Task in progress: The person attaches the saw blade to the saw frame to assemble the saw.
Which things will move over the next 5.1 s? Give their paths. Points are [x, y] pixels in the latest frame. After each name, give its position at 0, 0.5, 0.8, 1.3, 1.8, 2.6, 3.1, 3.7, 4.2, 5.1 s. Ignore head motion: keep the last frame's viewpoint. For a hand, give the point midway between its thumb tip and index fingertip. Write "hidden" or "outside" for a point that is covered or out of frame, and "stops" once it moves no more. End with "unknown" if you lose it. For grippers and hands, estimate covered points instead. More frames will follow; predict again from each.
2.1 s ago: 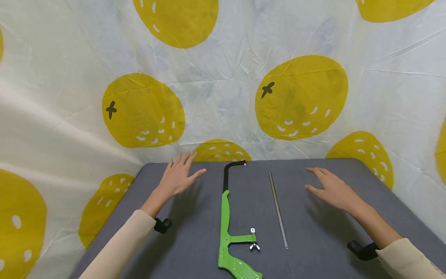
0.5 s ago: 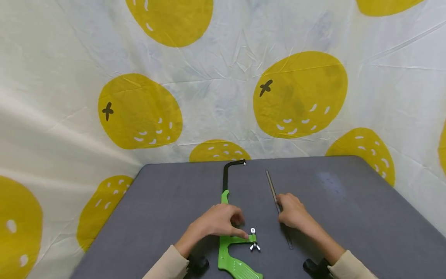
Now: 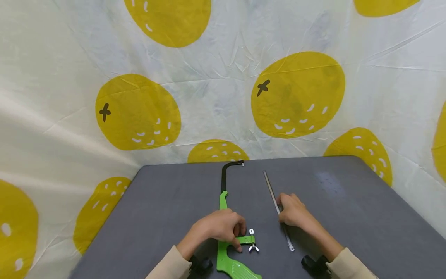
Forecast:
thin metal saw blade: [278, 210] [277, 209] [276, 209] [276, 211] [272, 206] [261, 199] [250, 194] stops
right hand: [286, 213] [282, 212] [281, 216] [281, 220] [275, 214] [267, 201] [256, 197] stops

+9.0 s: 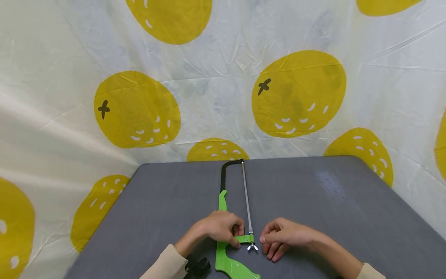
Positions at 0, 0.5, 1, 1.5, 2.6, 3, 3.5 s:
right hand: [266, 243] [264, 256] [264, 259] [262, 258] [260, 256] stops

